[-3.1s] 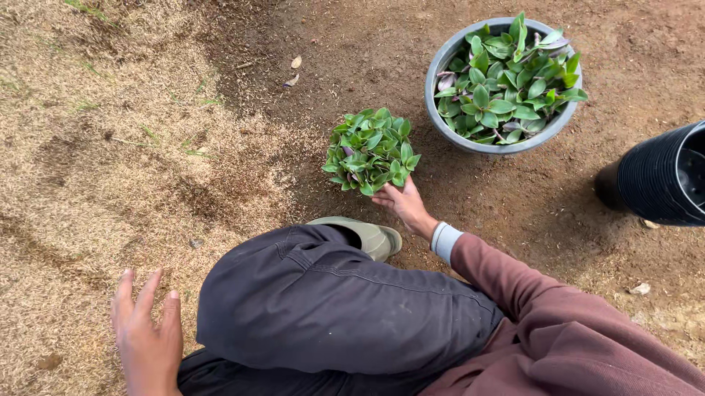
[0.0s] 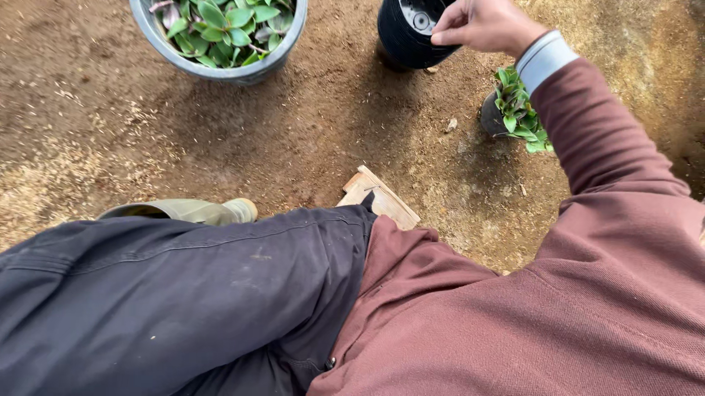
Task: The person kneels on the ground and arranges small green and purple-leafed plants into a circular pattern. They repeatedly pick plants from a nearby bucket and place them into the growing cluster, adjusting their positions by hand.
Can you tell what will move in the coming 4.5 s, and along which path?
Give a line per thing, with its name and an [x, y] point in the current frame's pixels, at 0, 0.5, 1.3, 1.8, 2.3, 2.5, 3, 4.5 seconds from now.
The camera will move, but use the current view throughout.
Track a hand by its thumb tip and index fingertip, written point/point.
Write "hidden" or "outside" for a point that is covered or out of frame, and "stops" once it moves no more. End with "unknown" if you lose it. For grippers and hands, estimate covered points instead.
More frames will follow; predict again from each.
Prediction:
empty black plastic pot: [425, 15] [288, 70] outside [166, 177] [24, 125] outside [50, 201] outside

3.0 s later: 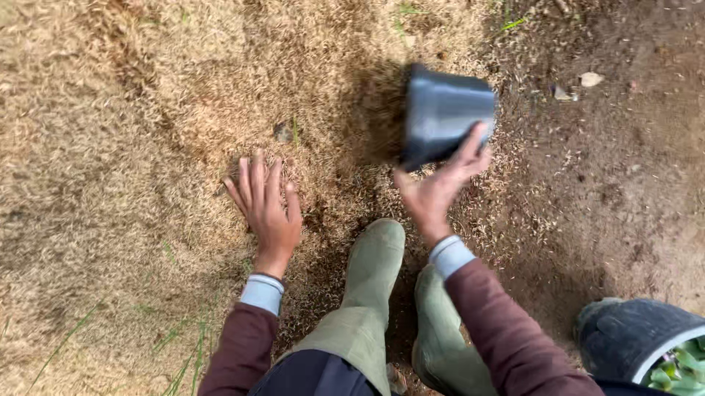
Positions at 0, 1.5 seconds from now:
empty black plastic pot: [446, 117] [468, 30]
left hand: [293, 170]/[277, 141] [275, 197]/[235, 175]
right hand: [402, 158]/[495, 121] [427, 76]/[525, 23]

